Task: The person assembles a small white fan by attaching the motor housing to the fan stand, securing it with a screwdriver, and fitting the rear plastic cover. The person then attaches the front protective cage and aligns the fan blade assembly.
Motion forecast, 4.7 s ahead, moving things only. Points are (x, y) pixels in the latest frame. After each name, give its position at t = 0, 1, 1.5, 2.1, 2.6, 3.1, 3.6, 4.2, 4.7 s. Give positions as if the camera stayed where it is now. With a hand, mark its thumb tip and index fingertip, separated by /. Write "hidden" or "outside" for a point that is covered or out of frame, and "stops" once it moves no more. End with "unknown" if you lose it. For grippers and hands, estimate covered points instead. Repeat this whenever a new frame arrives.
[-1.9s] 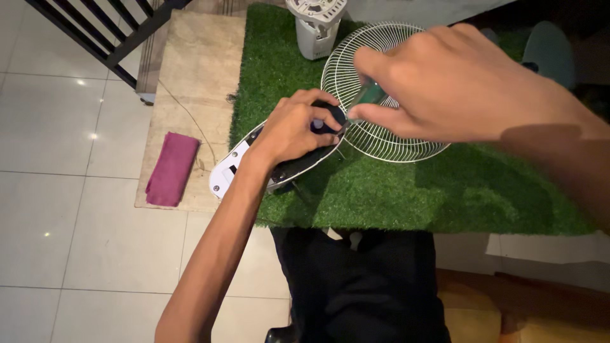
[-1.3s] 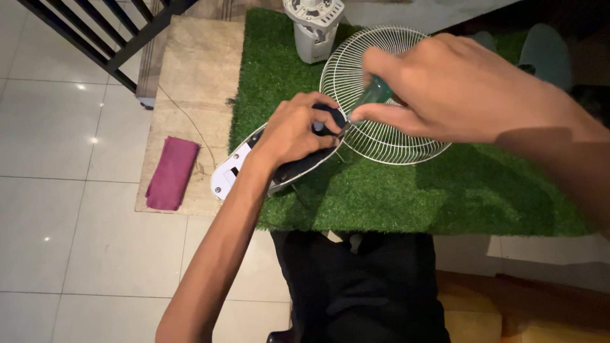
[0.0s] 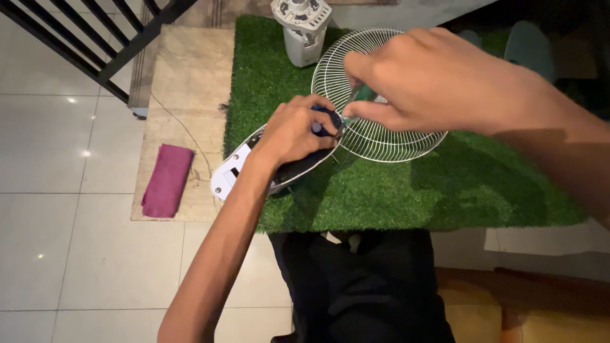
green-handled screwdriver: (358, 98) (365, 107) (369, 102) (349, 117) (365, 117) (376, 123) (363, 131) (370, 129) (362, 136)
white fan stand with motor: (278, 164) (277, 165) (270, 168) (272, 175) (275, 174) stops
left hand: (333, 146)/(331, 134) (331, 148)/(331, 139) (321, 150)/(323, 141) (321, 157)/(331, 144) (329, 163)/(333, 150) stops
right hand: (355, 114)/(370, 80) (363, 127)/(369, 80) (362, 108)/(378, 71) (372, 122)/(363, 98) (374, 130)/(390, 96) (381, 127)/(416, 101) (385, 130)/(353, 108) (374, 120)/(401, 102) (392, 136)/(360, 108)

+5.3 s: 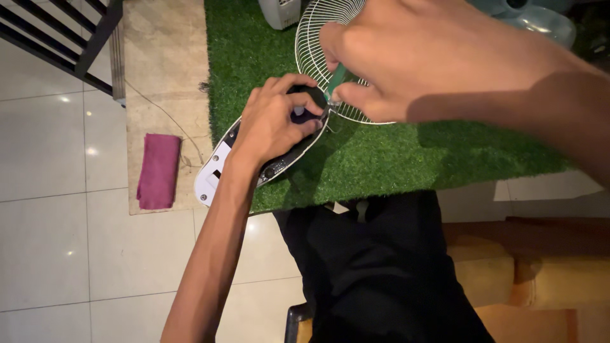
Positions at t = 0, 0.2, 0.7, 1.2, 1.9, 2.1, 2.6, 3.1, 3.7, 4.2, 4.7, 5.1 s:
green-handled screwdriver: (336, 84) (339, 85) (345, 82) (327, 82) (310, 82) (309, 73) (397, 44) (406, 67) (403, 74) (394, 76) stops
white fan stand with motor: (261, 152) (261, 152) (256, 153) (255, 155) (243, 154) (235, 160) (224, 171) (229, 179) (231, 186) (264, 180) (275, 182) (271, 178)
left hand: (314, 130)/(316, 117) (314, 130)/(315, 118) (309, 128)/(311, 114) (303, 141)/(310, 106) (288, 136)/(295, 97) (274, 132)/(275, 94) (244, 139)/(223, 88) (240, 135)/(205, 87) (234, 145)/(197, 99) (302, 170)/(285, 106) (319, 173)/(308, 112) (312, 166)/(296, 101)
right hand: (356, 92)/(365, 55) (353, 98)/(365, 57) (341, 98)/(352, 41) (340, 88)/(326, 62) (331, 83)/(325, 49) (310, 81)/(325, 36) (416, 46)/(411, 35) (410, 78)/(413, 59) (408, 88)/(411, 72) (357, 94)/(354, 77) (317, 146)/(301, 109) (320, 130)/(304, 109)

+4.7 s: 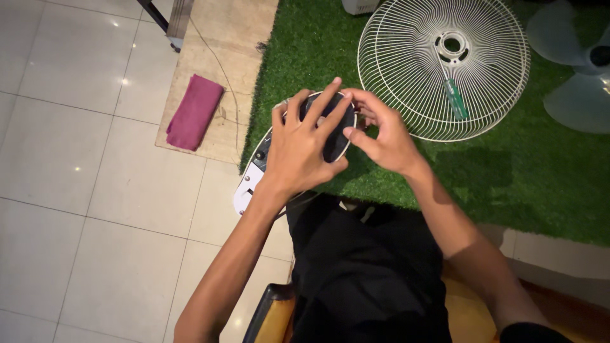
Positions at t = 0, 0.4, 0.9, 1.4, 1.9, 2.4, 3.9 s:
white fan stand with motor: (294, 156) (290, 152) (252, 150) (235, 157) (230, 164) (257, 151) (293, 112)
left hand: (339, 161)/(349, 96) (334, 152)/(341, 81) (276, 128)/(273, 61) (235, 116)/(216, 63) (210, 120)/(195, 81) (223, 107)/(220, 76) (335, 152)/(311, 107)
right hand: (346, 134)/(342, 92) (353, 119)/(344, 93) (312, 120)/(313, 108) (295, 132)/(299, 118) (304, 125)/(310, 97) (326, 102)/(328, 71) (291, 71)/(313, 27)

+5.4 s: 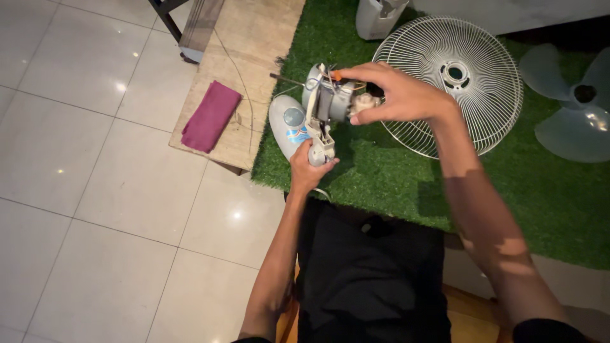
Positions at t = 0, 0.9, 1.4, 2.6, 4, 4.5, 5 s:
white fan stand with motor: (307, 131) (304, 129) (307, 131) (310, 134) (351, 172) (334, 173) (333, 170)
left hand: (334, 159)/(320, 142) (339, 160)/(319, 145) (339, 162)/(319, 140) (337, 160)/(320, 136) (356, 180)/(360, 155) (326, 161)/(311, 155) (322, 160)/(307, 151)
right hand: (353, 125)/(336, 73) (316, 108)/(318, 73) (306, 113)/(320, 62) (327, 132)/(341, 77) (414, 191)/(432, 168) (407, 191)/(422, 171) (421, 191)/(427, 178)

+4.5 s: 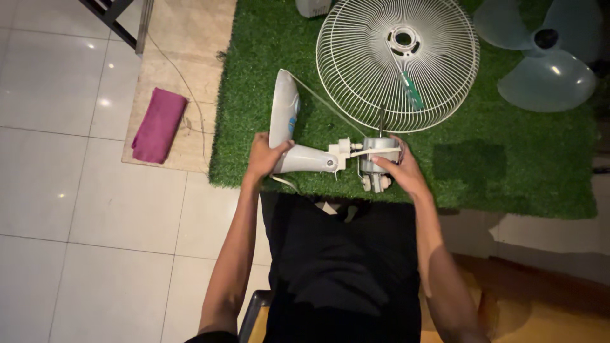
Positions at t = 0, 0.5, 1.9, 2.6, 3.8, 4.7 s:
white fan stand with motor: (300, 152) (299, 150) (291, 149) (295, 153) (359, 117) (417, 98)
small screw with black rubber foot: hidden hidden hidden (330, 126) (403, 77) (398, 26)
left hand: (290, 142)/(277, 137) (286, 141)/(273, 134) (288, 150)/(270, 126) (286, 141)/(271, 118) (361, 129)/(324, 73) (400, 67)/(386, 30)
right hand: (375, 159)/(392, 136) (390, 158)/(397, 143) (299, 40)/(294, 27) (330, 131)/(333, 121) (413, 76)/(418, 73) (409, 24)/(401, 28)

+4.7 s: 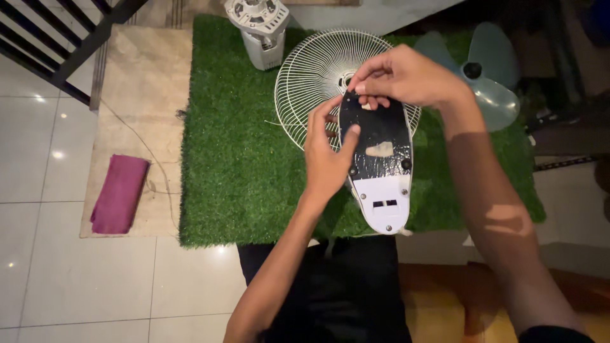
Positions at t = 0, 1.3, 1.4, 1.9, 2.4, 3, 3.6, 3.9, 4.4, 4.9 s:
left hand: (357, 129)/(340, 97) (353, 110)/(346, 99) (353, 111)/(347, 101) (350, 113)/(332, 86) (344, 114)/(329, 85) (347, 115)/(336, 86) (346, 107)/(338, 91) (346, 106)/(340, 95) (350, 107)/(339, 96) (347, 103)/(337, 99)

